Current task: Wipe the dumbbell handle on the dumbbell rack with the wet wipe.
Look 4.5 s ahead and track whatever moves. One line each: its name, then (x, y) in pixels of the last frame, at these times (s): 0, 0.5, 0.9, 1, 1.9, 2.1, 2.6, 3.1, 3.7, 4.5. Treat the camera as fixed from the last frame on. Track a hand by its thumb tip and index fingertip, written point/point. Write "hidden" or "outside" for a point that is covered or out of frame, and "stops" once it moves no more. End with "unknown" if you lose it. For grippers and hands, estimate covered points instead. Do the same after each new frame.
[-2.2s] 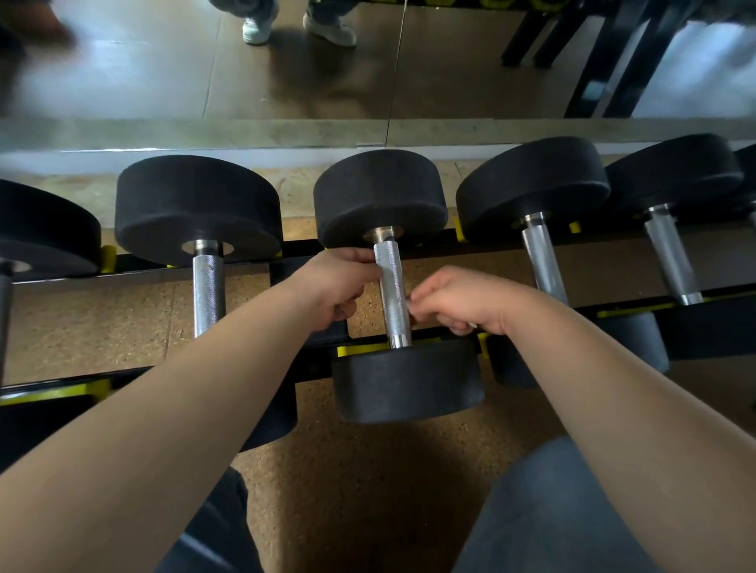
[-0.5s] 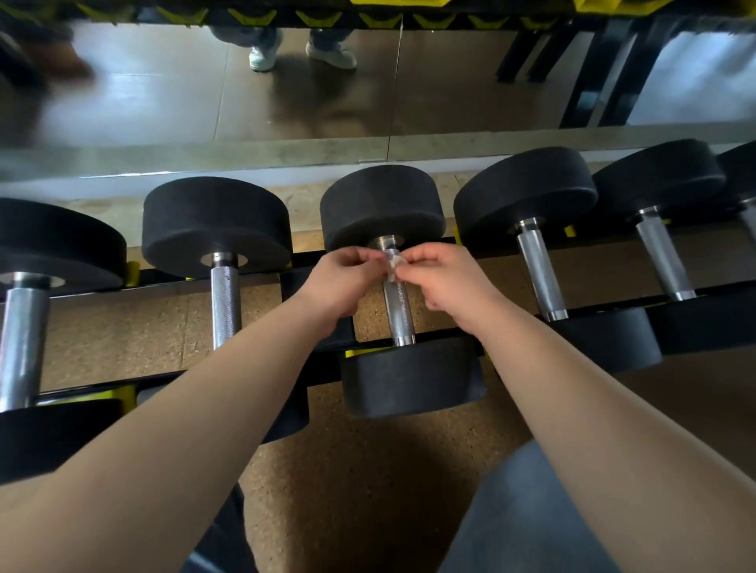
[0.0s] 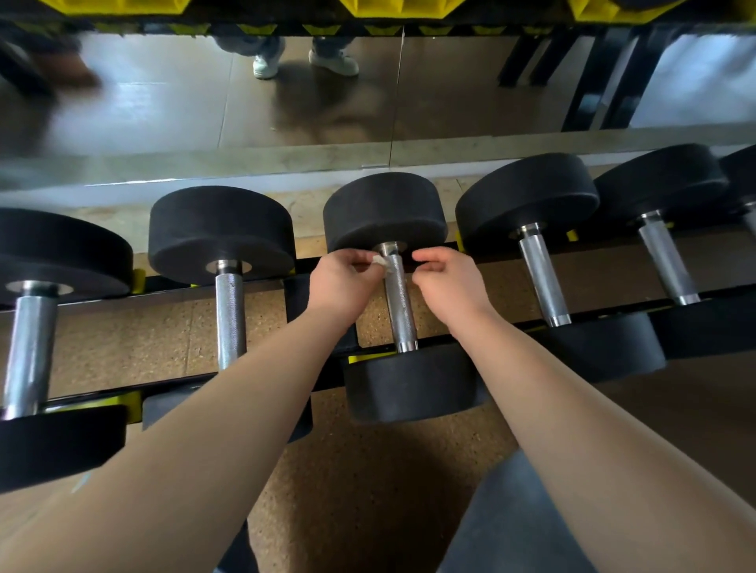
small crumpled off-white wet wipe: (379, 260) (386, 265) (381, 269) (381, 272) (376, 270) (383, 296) (381, 290) (381, 298) (393, 337) hidden
left hand: (380, 260)/(382, 260) (390, 267)/(385, 275) (385, 271)/(381, 268) (384, 278)/(384, 283) (379, 278)/(388, 277) (388, 317)/(396, 321) (392, 306)/(400, 310) (384, 318)/(386, 323) (390, 318)/(390, 327) (383, 308)/(391, 318)
right hand: (417, 270)/(410, 247) (406, 274)/(402, 260) (405, 273)/(403, 259) (407, 274)/(403, 259) (403, 276)/(403, 262) (403, 277)/(403, 264) (415, 279)/(411, 273) (422, 275)/(413, 274) (418, 272)/(407, 272) (404, 304)/(399, 303)

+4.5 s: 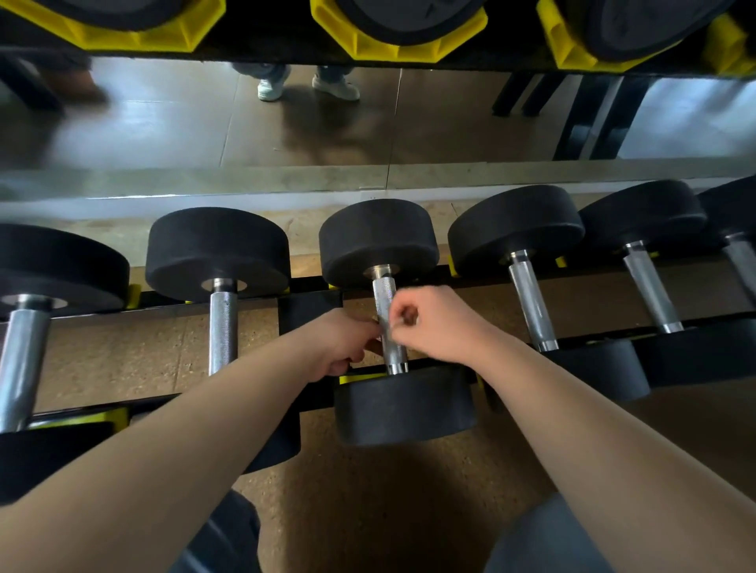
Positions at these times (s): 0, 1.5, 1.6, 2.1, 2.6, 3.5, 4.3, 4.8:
small crumpled off-white wet wipe: hidden (410, 301) (437, 291) (344, 300) (241, 309) (242, 304) (241, 311) (240, 315)
small white wet wipe: hidden hidden hidden (289, 318) (194, 316) (208, 306) (208, 308) (210, 318)
left hand: (375, 330)/(383, 339) (395, 329)/(382, 317) (396, 328)/(382, 316) (283, 328)/(315, 289) (207, 319)/(203, 298) (189, 310)/(192, 305) (174, 336)/(186, 316) (186, 329)/(198, 320)
right hand: (395, 327)/(391, 325) (416, 304)/(406, 304) (434, 281)/(428, 289) (339, 280)/(326, 276) (202, 306)/(210, 304) (212, 301)/(213, 286) (214, 296)/(209, 294) (212, 314)/(210, 305)

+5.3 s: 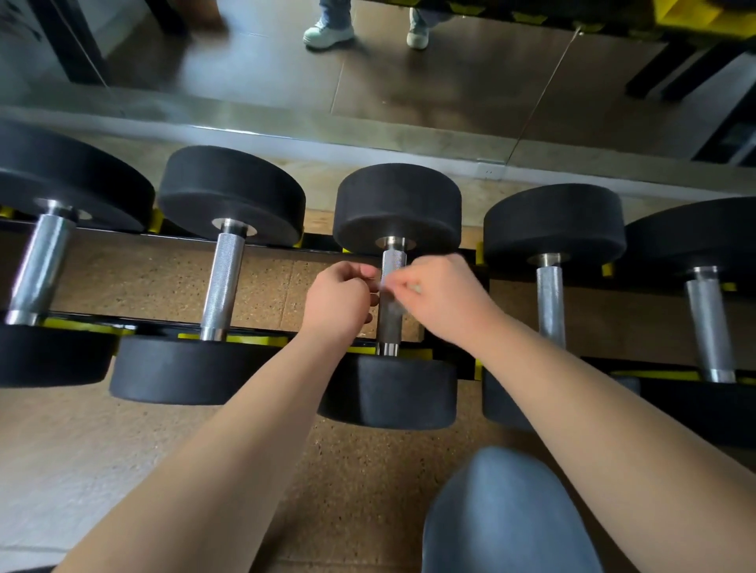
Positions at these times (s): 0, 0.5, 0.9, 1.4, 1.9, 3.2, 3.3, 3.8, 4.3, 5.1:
small crumpled off-white wet wipe: (421, 288) (424, 299) (428, 306) (432, 313) (432, 314) hidden hidden (408, 286) hidden hidden
small white wet wipe: (387, 287) (396, 293) (398, 266) hidden hidden (383, 274) (376, 298) (384, 286) (381, 280) (382, 272)
left hand: (354, 293)/(376, 276) (359, 269)/(375, 267) (360, 272)/(378, 270) (379, 275)/(381, 270) (385, 286)/(388, 272) (377, 288)/(386, 297) (365, 289)/(379, 297) (371, 280)/(377, 273) (382, 276)/(381, 269) (383, 278)/(379, 274)
right hand: (390, 284)/(384, 293) (393, 295)/(395, 294) (410, 265)/(405, 258) (410, 293)/(396, 292) (407, 300)/(392, 292) (391, 277)/(388, 265) (389, 299)/(383, 294) (393, 285)/(390, 283) (413, 286)/(408, 266) (413, 292)/(400, 283)

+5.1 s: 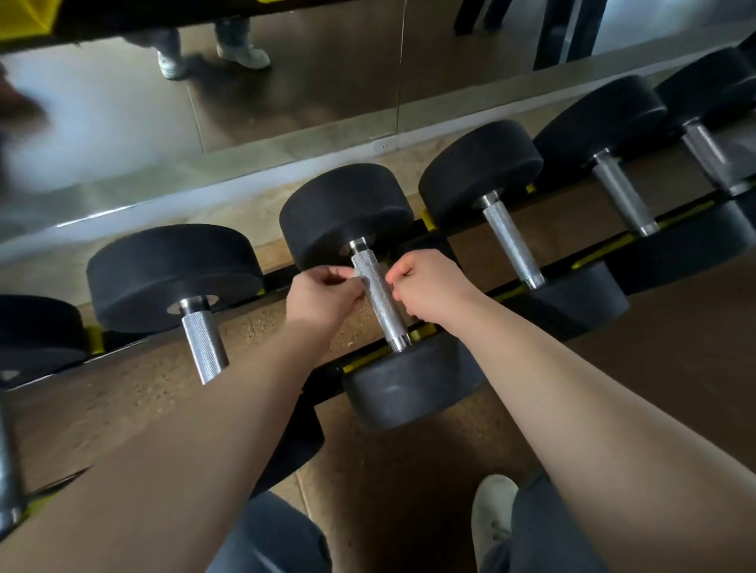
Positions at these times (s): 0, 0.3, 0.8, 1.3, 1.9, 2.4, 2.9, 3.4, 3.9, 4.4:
small white wet wipe: (359, 276) (367, 282) (380, 291) (395, 301) hidden hidden (388, 275) (367, 272) (346, 268) (355, 254)
left hand: (363, 282)/(358, 280) (374, 311)/(368, 307) (379, 347)/(395, 337) (389, 304)/(393, 300) (368, 291)/(373, 281) (366, 275)/(376, 264) (365, 306)/(386, 272) (388, 324)/(395, 317) (356, 279)/(361, 268) (363, 266)/(359, 269)
right hand: (398, 280)/(383, 278) (395, 273)/(384, 278) (391, 271)/(385, 282) (398, 272)/(394, 277) (407, 274)/(393, 284) (404, 277)/(396, 281) (411, 277)/(399, 274) (410, 281)/(399, 286) (412, 275)/(394, 280) (397, 270)/(386, 284)

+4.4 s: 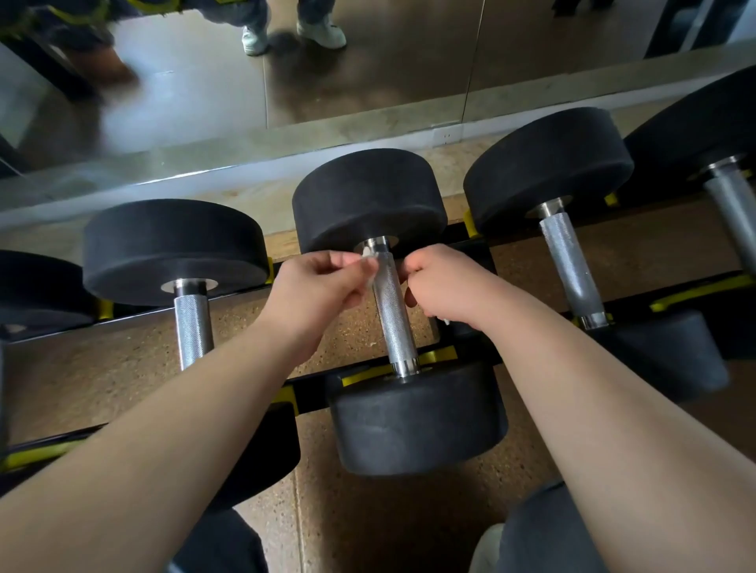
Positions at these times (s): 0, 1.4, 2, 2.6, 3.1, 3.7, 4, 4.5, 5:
small white wet wipe: (369, 255) (409, 320) (359, 301) (301, 279) (183, 312) (174, 321) (174, 305) (191, 303) (197, 302)
left hand: (376, 271)/(371, 274) (371, 273)/(370, 269) (372, 273)/(370, 271) (287, 274)/(308, 277) (166, 322)/(172, 312) (166, 326)/(178, 316) (168, 327)/(181, 318) (170, 328)/(187, 321) (173, 327)/(188, 322)
right hand: (417, 281)/(402, 295) (422, 336)/(423, 340) (425, 327)/(423, 327) (300, 286)/(298, 279) (194, 299)/(191, 293) (180, 322)/(173, 313) (177, 300)/(176, 297) (194, 295)/(194, 293) (198, 307)/(185, 325)

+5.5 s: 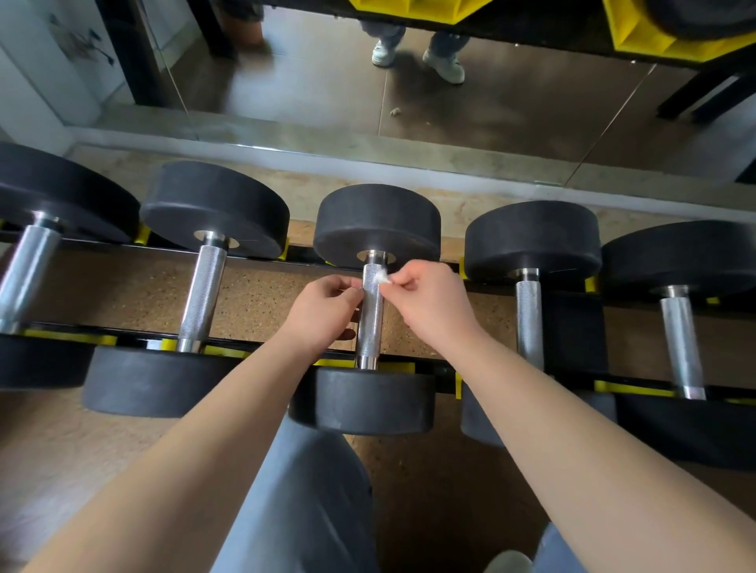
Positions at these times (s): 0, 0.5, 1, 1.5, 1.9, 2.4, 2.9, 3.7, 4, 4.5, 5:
small white wet wipe: (379, 278) (361, 305) (356, 302) (364, 281) hidden hidden hidden (348, 299) (378, 289) (389, 279) (387, 343)
left hand: (357, 285)/(368, 286) (337, 276)/(349, 274) (350, 292)/(355, 281) (362, 288)/(371, 283) (352, 300)/(371, 293) (362, 295)/(379, 302) (352, 291)/(377, 288) (348, 300)/(349, 294) (378, 279)/(383, 289) (358, 290)/(366, 289) (354, 292)/(364, 289)
right hand: (379, 278)/(380, 288) (363, 298)/(355, 302) (357, 300)/(352, 305) (392, 288)/(387, 281) (394, 297)/(381, 297) (397, 318)/(385, 319) (398, 317)/(387, 323) (395, 292)/(385, 284) (380, 289)/(379, 279) (390, 285)/(385, 274) (391, 344)/(379, 341)

